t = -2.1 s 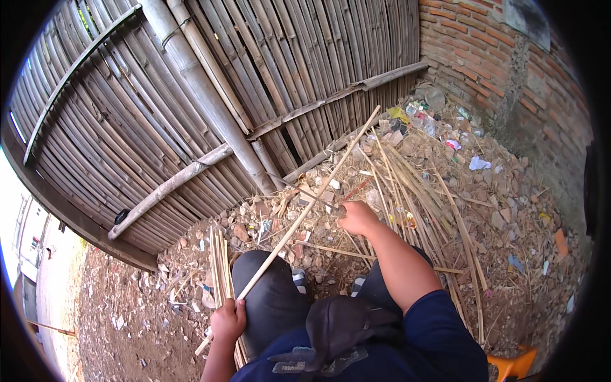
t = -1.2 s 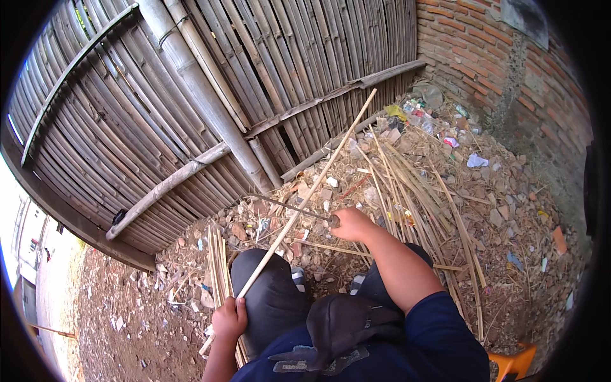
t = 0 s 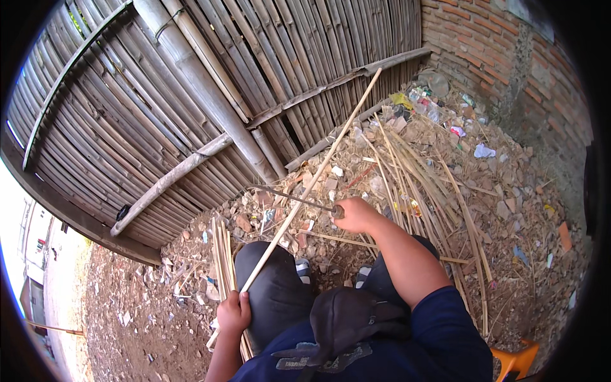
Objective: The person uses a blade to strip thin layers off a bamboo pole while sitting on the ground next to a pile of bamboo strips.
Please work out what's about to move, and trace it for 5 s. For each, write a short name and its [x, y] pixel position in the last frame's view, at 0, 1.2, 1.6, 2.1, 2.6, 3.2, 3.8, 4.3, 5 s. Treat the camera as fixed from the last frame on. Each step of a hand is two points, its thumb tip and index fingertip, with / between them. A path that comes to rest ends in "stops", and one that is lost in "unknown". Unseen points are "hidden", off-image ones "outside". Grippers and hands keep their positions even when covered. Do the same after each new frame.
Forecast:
long thin bamboo strip: [300, 202] [300, 201] [300, 202] [298, 208] [293, 212] [292, 219] [293, 225] [300, 230] [304, 227]
machete-like metal blade: [298, 200] [299, 199] [299, 200] [295, 211] [290, 208] [297, 205] [323, 186] [310, 189] [300, 207]
left hand: [245, 294]/[240, 303] [244, 294]/[240, 303] [244, 293]/[240, 303] [244, 293]/[240, 302] [244, 294]/[238, 303] [243, 291]/[237, 302] [240, 295]/[233, 305] [236, 312]/[229, 320] [239, 305]/[230, 305]
right hand: [335, 222]/[337, 210] [335, 222]/[337, 208] [335, 221]/[337, 210] [337, 225]/[337, 215] [338, 226]/[338, 217] [340, 221]/[339, 215] [347, 211]/[348, 207] [348, 213]/[349, 206] [346, 222]/[342, 212]

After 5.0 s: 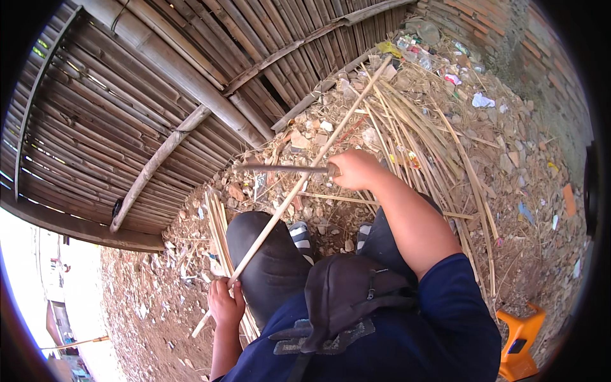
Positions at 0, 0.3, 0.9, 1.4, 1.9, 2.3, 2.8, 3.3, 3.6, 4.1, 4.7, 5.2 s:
machete-like metal blade: [286, 169] [280, 185] [294, 157] [295, 153] [275, 196] [273, 198] [298, 155] [298, 150] [290, 157] [272, 201] stops
left hand: [237, 281]/[229, 282] [238, 285]/[232, 293] [240, 281]/[238, 291] [244, 278]/[239, 288] [245, 276]/[239, 286] stops
right hand: [338, 181]/[333, 169] [336, 190]/[328, 179] [335, 180]/[335, 169] [334, 178]/[336, 168] [325, 199]/[325, 188] [324, 201]/[323, 192] [335, 175]/[337, 168] [334, 174]/[336, 164] [332, 180]/[332, 169] [322, 203]/[314, 190] [323, 203]/[320, 191] [322, 203]/[319, 190]

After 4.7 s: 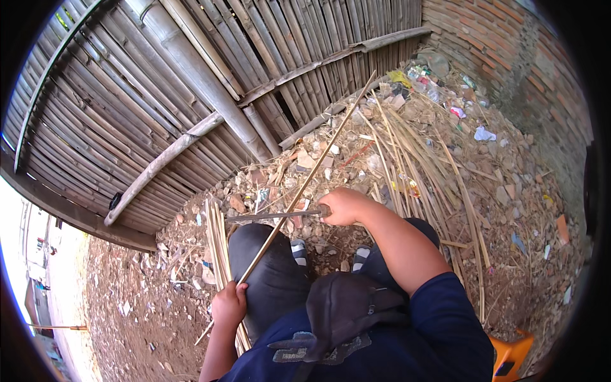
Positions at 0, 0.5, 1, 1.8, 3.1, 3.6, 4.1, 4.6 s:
machete-like metal blade: [277, 215] [277, 214] [302, 171] [274, 224] [277, 214] [277, 214] [277, 213] [274, 224]
right hand: [326, 223]/[323, 211] [325, 222]/[322, 210] [340, 197]/[342, 193] [329, 222]/[320, 212] stops

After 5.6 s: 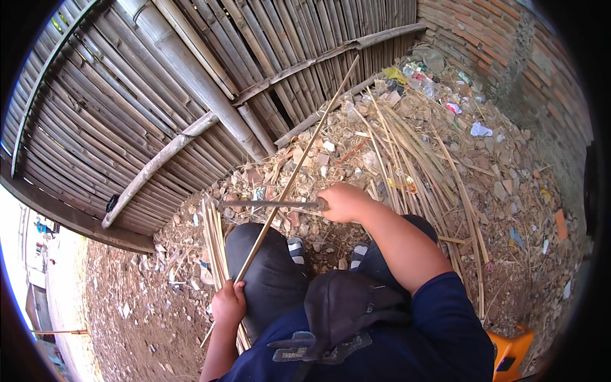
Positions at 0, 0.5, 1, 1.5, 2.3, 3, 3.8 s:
machete-like metal blade: [271, 203] [300, 163] [294, 171] [286, 179] [305, 152] [294, 172] [272, 220]
right hand: [325, 215]/[324, 204] [334, 193]/[338, 184] [335, 195]/[337, 186] [332, 200]/[332, 193] [340, 187]/[342, 179] [330, 198]/[334, 186] [322, 222]/[321, 212]

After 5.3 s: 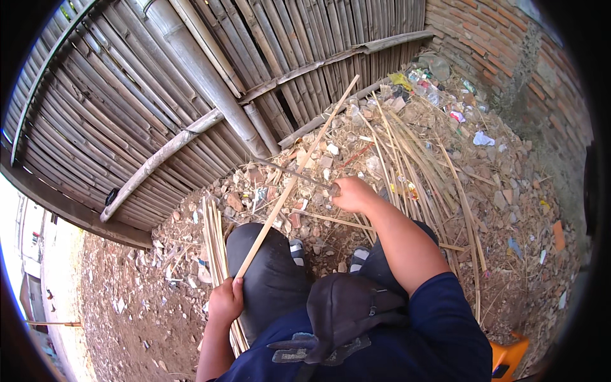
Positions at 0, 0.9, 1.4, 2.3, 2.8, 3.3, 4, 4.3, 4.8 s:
machete-like metal blade: [295, 174] [286, 187] [278, 202] [279, 201] [279, 201] [277, 209] [302, 172] [271, 220] [268, 225]
right hand: [332, 202]/[333, 195] [328, 211]/[330, 200] [326, 218]/[326, 208] [325, 218]/[325, 207] [323, 220]/[324, 208] [326, 218]/[329, 209] [332, 200]/[335, 195] [322, 221]/[323, 214] [322, 226]/[316, 217]

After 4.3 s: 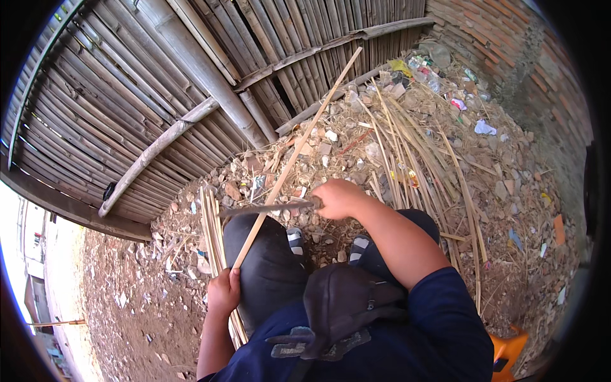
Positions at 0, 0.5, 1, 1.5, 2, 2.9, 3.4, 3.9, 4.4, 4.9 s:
machete-like metal blade: [269, 208] [265, 214] [278, 186] [302, 160] [271, 198] [275, 195] [277, 195] [280, 184] [281, 180] [277, 185]
right hand: [321, 209]/[322, 202] [321, 215]/[315, 205] [325, 206]/[321, 192] [331, 187]/[337, 177] [321, 210]/[322, 199] [322, 210]/[322, 200] [324, 208]/[322, 197] [326, 203]/[327, 194] stops

